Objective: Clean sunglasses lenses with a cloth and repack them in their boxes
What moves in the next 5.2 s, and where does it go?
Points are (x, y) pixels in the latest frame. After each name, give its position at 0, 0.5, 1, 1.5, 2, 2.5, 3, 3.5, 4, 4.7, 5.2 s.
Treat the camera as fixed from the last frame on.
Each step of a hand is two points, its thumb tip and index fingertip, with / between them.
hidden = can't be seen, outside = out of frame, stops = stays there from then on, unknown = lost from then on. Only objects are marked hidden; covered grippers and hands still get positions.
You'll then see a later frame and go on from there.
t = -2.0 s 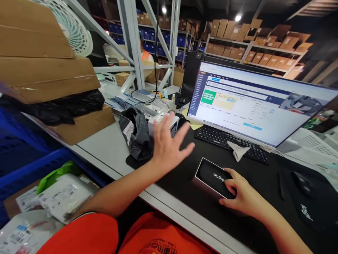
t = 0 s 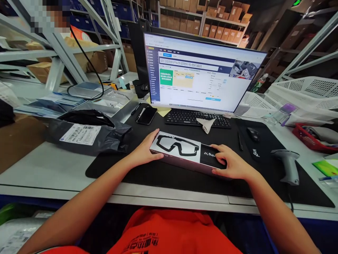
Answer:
black Wakening glasses case: (211, 155) (221, 151) (186, 154) (206, 157) stops
open inner box tray: (210, 162) (220, 159) (185, 160) (206, 160) stops
silver sunglasses box sleeve: (176, 150) (171, 147) (140, 130) (140, 135) (135, 133) stops
light grey cleaning cloth: (206, 124) (206, 124) (206, 124) (206, 124) (206, 124) (206, 124) (206, 124) (206, 124) (206, 124) (204, 123) (238, 135)
left hand: (164, 153)/(159, 131) (153, 147)/(147, 120) (140, 137)/(138, 103) (149, 138)/(152, 108) (171, 174)/(180, 144) (199, 174)/(205, 143) (184, 118)/(182, 115) (183, 121)/(179, 117) (181, 120)/(177, 117) (184, 121)/(181, 118) (183, 120)/(181, 118)
right hand: (214, 171)/(226, 166) (231, 169)/(245, 160) (196, 173)/(206, 163) (193, 162)/(198, 157) (253, 135)/(259, 133) unknown

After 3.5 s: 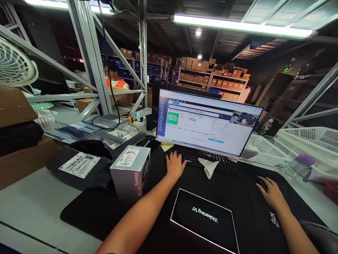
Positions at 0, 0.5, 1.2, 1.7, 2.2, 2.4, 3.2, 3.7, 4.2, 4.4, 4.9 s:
light grey cleaning cloth: (209, 167) (209, 167) (207, 166) (248, 187) stops
left hand: (184, 160)/(181, 155) (182, 158)/(180, 155) (185, 160)/(183, 156) (184, 159)/(184, 157) (181, 157)/(178, 152) (173, 158)/(170, 150) (182, 159)/(182, 152) (184, 160)/(184, 156) (186, 161)/(184, 156) stops
right hand: (258, 184)/(259, 178) (258, 184)/(259, 178) (209, 172)/(205, 165) (212, 166)/(211, 163) (189, 158)/(190, 154) (189, 158)/(191, 153) (194, 156)/(194, 151) (197, 157)/(198, 153) (200, 156)/(205, 153) (200, 156)/(205, 153) (194, 158)/(195, 153)

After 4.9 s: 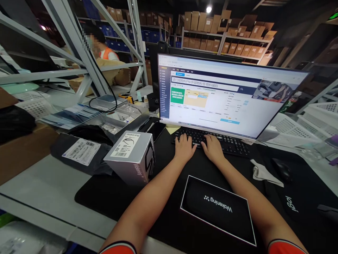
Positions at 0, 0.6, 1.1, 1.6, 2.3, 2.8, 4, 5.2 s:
left hand: (195, 145)/(192, 138) (191, 141)/(189, 136) (186, 140)/(179, 133) (194, 144)/(192, 137) (191, 143)/(190, 140) (184, 142)/(187, 138) (181, 140)/(184, 138) (190, 142)/(191, 140)
right hand: (203, 141)/(204, 136) (198, 143)/(199, 138) (202, 141)/(202, 134) (201, 142)/(200, 142) (199, 142)/(199, 135) (203, 141)/(201, 138) (208, 141)/(205, 133) (215, 143)/(207, 142)

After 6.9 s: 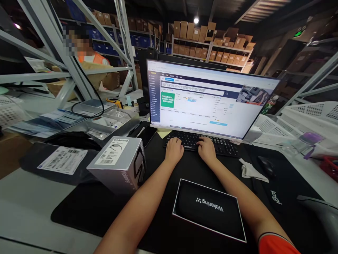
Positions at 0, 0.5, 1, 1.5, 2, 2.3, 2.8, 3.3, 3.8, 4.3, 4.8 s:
left hand: (181, 145)/(182, 143) (181, 145)/(182, 143) (182, 145)/(184, 141) (183, 145)/(183, 142) (183, 146)/(183, 141) (183, 146)/(183, 141) (183, 146)/(183, 142) (183, 146)/(183, 142) (183, 146)/(183, 142) (183, 146)/(183, 142) (178, 144)/(178, 137)
right hand: (200, 146)/(195, 144) (197, 144)/(194, 138) (196, 144)/(193, 145) (193, 145)/(192, 139) (195, 144)/(191, 141) (191, 146)/(188, 144) (191, 142)/(189, 142) (194, 143)/(191, 141) (193, 144)/(192, 139) (196, 145)/(191, 142) (193, 145)/(190, 143)

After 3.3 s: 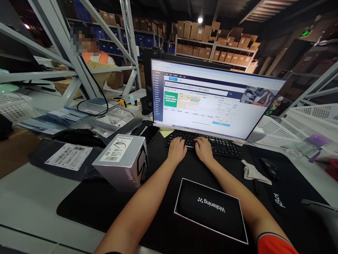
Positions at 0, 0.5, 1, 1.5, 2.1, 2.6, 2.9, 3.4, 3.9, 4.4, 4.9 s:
right hand: (197, 143)/(193, 140) (195, 144)/(194, 139) (198, 145)/(193, 142) (195, 145)/(192, 142) (196, 145)/(192, 142) (204, 142)/(202, 138) (210, 141)/(209, 137) (207, 144)/(200, 146) (204, 144)/(198, 144) (193, 146)/(191, 141) (196, 145)/(193, 141)

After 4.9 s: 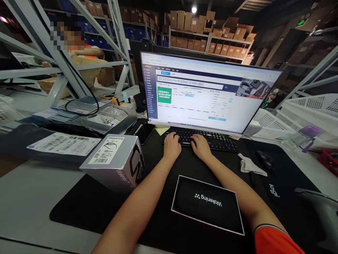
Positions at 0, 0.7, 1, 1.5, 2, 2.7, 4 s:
left hand: (176, 143)/(180, 138) (179, 143)/(182, 140) (178, 142)/(181, 140) (179, 142)/(180, 139) (179, 142)/(180, 139) (181, 144)/(182, 141) (183, 145)/(182, 142)

